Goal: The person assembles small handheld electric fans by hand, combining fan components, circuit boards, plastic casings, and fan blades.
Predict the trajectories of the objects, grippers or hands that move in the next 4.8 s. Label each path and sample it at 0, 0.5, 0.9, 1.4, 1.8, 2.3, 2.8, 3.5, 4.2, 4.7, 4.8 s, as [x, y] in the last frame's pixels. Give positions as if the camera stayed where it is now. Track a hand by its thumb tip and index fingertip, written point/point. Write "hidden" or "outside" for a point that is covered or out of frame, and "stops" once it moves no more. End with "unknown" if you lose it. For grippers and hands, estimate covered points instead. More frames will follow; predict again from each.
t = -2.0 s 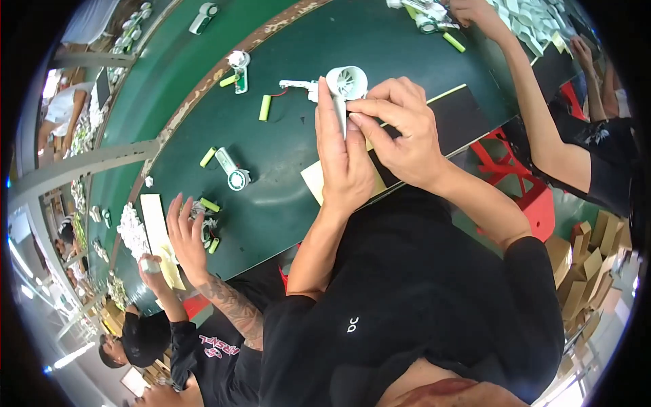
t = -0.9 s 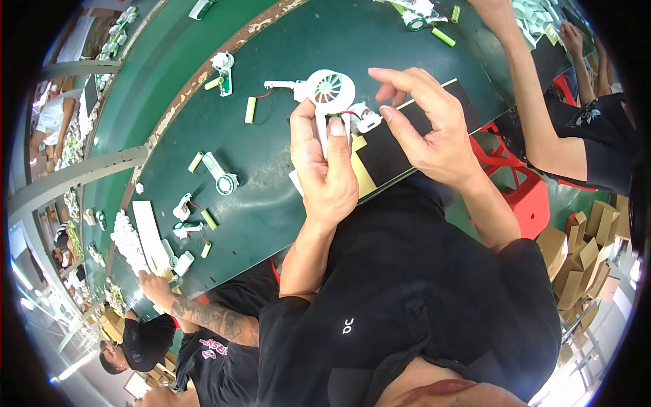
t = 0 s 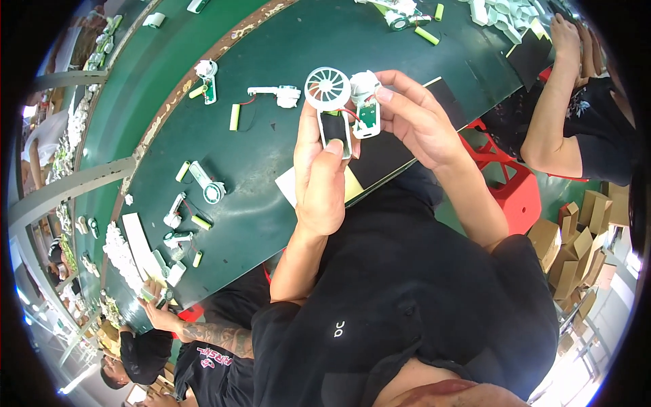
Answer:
pale mint fan casing with grille: [331, 108] [337, 105] [340, 112] [337, 116] [334, 117] [344, 111] [357, 112] [383, 119] [380, 120] [374, 132] [368, 119]
fan front panel with motor and circuit board: [366, 104] [383, 105] [390, 110] [387, 117] [386, 116] [387, 112] [385, 117] [399, 130] [395, 132] [361, 117] [355, 114]
left hand: [339, 145]/[328, 84] [343, 136]/[314, 90] [351, 132]/[326, 92] [341, 144]/[333, 94] [344, 147]/[337, 94] [338, 134]/[338, 103] [348, 127]/[346, 100] [383, 155]/[369, 109] [390, 157]/[368, 112] [386, 153]/[378, 126] [352, 133]/[379, 118]
right hand: [379, 88]/[362, 86] [404, 98]/[394, 59] [406, 110]/[399, 61] [404, 121]/[401, 66] [395, 127]/[395, 75] [384, 121]/[387, 82] [376, 124]/[378, 85] [397, 67]/[387, 85] [389, 67]/[401, 94] [357, 73]/[368, 98] [412, 32]/[370, 56]

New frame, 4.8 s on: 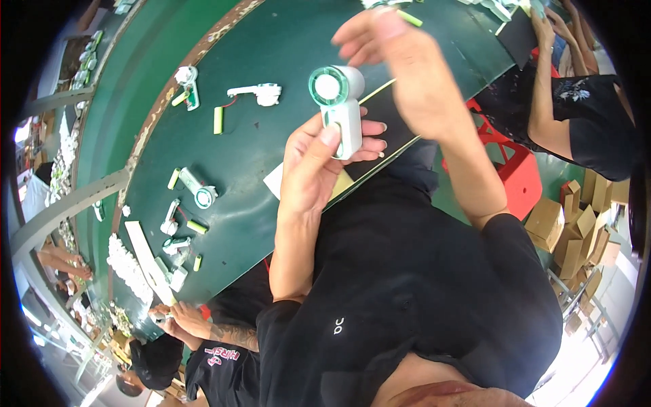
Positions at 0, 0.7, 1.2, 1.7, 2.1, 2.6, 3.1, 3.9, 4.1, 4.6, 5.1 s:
pale mint fan casing with grille: [346, 110] [243, 89] [162, 19] [156, 24] outside outside outside outside outside hidden hidden
fan front panel with motor and circuit board: [331, 107] [220, 98] [151, 16] [161, 18] outside outside outside hidden hidden hidden hidden
pale mint fan casing with grille: hidden hidden hidden hidden hidden outside outside [293, 108] [298, 103] [286, 105] [311, 98]
fan front panel with motor, circuit board and wired battery: [257, 93] [257, 93] [257, 93] [257, 93] [250, 96] [326, 80] [371, 57] [371, 80] [366, 84] [370, 76] [359, 77]
left hand: [330, 126]/[360, 108] [234, 124]/[272, 81] [160, 33]/[181, 26] [166, 27]/[148, 39] outside outside outside [296, 118]/[295, 92] [298, 112]/[299, 88] [288, 113]/[291, 91] [297, 112]/[320, 74]
right hand: [379, 13]/[342, 44] [401, 68]/[387, 86] [358, 83]/[361, 80] [297, 107]/[275, 89] [273, 117]/[261, 104] [323, 85]/[320, 78] [378, 65]/[380, 46] [375, 51]/[389, 67] [383, 95]/[367, 55] [386, 80]/[369, 52] [385, 94]/[372, 71]

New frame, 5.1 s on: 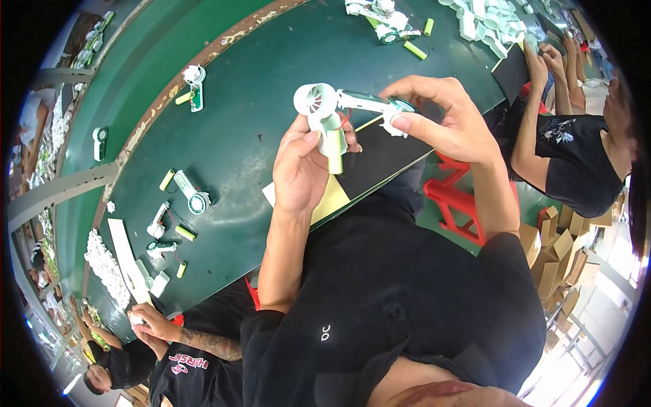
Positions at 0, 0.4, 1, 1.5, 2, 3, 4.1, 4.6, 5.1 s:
pale mint fan casing with grille: [323, 118] [336, 125] [342, 127] [333, 127] [334, 122] [330, 124] [321, 119] [323, 124] [311, 125]
fan front panel with motor, circuit board and wired battery: [376, 106] [380, 104] [365, 112] [368, 99] [370, 102] [371, 97] [377, 114] [370, 96] [342, 86]
left hand: [311, 129]/[333, 95] [322, 133]/[351, 101] [345, 137]/[323, 85] [327, 141]/[322, 84] [341, 138]/[308, 83] [344, 166]/[303, 83] [326, 134]/[296, 82] [348, 164]/[297, 85] [328, 147]/[288, 93]
right hand: [397, 124]/[386, 100] [395, 117]/[387, 98] [381, 126]/[371, 101] [381, 112]/[376, 89] [382, 115]/[377, 91] [382, 113]/[382, 96] [383, 129]/[393, 115] [379, 109]/[386, 96] [351, 93]/[356, 81]

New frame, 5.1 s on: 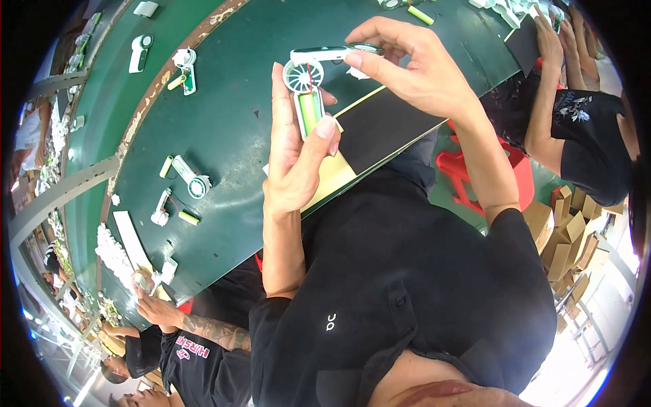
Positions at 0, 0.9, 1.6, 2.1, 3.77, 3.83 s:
pale mint fan casing with grille: [307, 98] [281, 108] [302, 110] [313, 113] stops
fan front panel with motor, circuit board and wired battery: [338, 53] [287, 80] [311, 85] [334, 104] [333, 83] [338, 80]
black foam adhesive pad: [349, 120] [342, 125] [350, 135] [289, 78] [343, 141] [339, 138]
left hand: [326, 120]/[280, 66] [285, 117]/[262, 84] [308, 124]/[277, 87] [315, 123]/[297, 79] [323, 141]/[280, 85] [327, 141]/[282, 82]
right hand: [349, 60]/[355, 48] [359, 144]/[335, 126] [358, 137]/[358, 130] [340, 104]/[298, 86] [358, 128]/[363, 119] [357, 133]/[363, 126]

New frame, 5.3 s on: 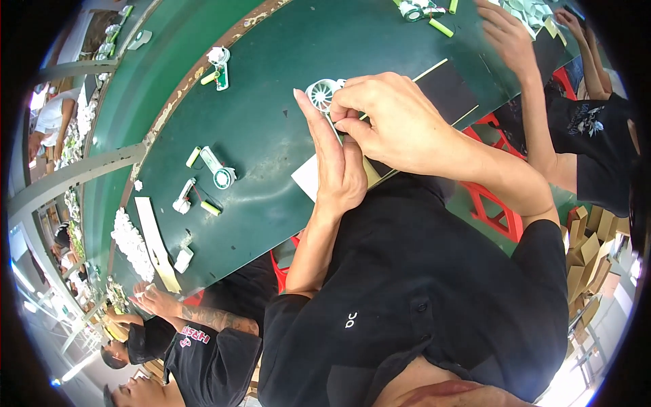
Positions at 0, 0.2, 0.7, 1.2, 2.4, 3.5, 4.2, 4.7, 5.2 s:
pale mint fan casing with grille: [325, 108] [326, 108] [331, 109] [330, 107] [319, 114] [346, 100] [345, 102] [359, 97] [366, 99]
fan front panel with motor, circuit board and wired battery: [340, 84] [341, 83] hidden hidden [349, 105] [384, 105] stops
black foam adhesive pad: [339, 126] [340, 126] hidden hidden [321, 129] [351, 110] hidden hidden hidden
left hand: [348, 140]/[298, 97] [348, 140]/[300, 94] [350, 129]/[310, 90] [349, 128]/[306, 89] [321, 119]/[300, 80] [354, 114]/[330, 70] [363, 121]/[327, 69] [369, 125]/[319, 64] [369, 128]/[330, 65]
right hand: [350, 119]/[350, 121] [345, 117]/[348, 117] [351, 124]/[354, 123] [351, 123]/[356, 121] [409, 121]/[406, 71] [385, 117]/[391, 76] [376, 114]/[383, 78] [383, 101]/[379, 72] [376, 95]/[377, 76]

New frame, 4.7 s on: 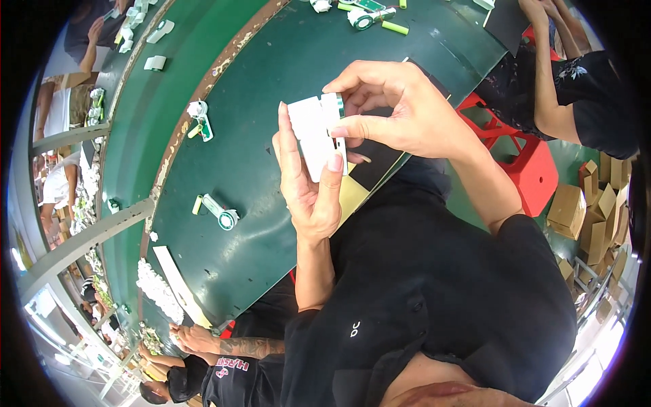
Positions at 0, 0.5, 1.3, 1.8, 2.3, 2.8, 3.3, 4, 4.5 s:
pale mint fan casing with grille: [310, 134] [319, 134] [339, 146] [283, 136] [203, 107] [155, 58] [183, 20] stops
fan front panel with motor, circuit board and wired battery: [337, 129] [341, 132] [295, 136] [273, 139] [200, 108] [162, 54] [189, 17] stops
pale mint fan casing with grille: hidden hidden hidden hidden outside outside outside outside [302, 9]
fan front panel with motor, circuit board and wired battery: [368, 17] [368, 17] [368, 17] [368, 17] [368, 17] [368, 17] [371, 13] [427, 14] [423, 17]
fan front panel with motor, circuit board and wired battery: hidden hidden hidden outside outside outside outside [401, 11] [406, 26]
left hand: [335, 151]/[278, 106] [337, 154]/[289, 103] [365, 157]/[340, 130] [288, 152]/[301, 131] [215, 119]/[224, 105] [166, 60]/[155, 70] outside outside [307, 30]/[309, 17]
right hand: [340, 127]/[331, 99] [332, 123]/[332, 102] [306, 99]/[346, 107] [373, 92]/[365, 91] [371, 122]/[366, 112] [367, 132]/[367, 124] [369, 41]/[361, 30] [435, 19]/[436, 8] [434, 30]/outside

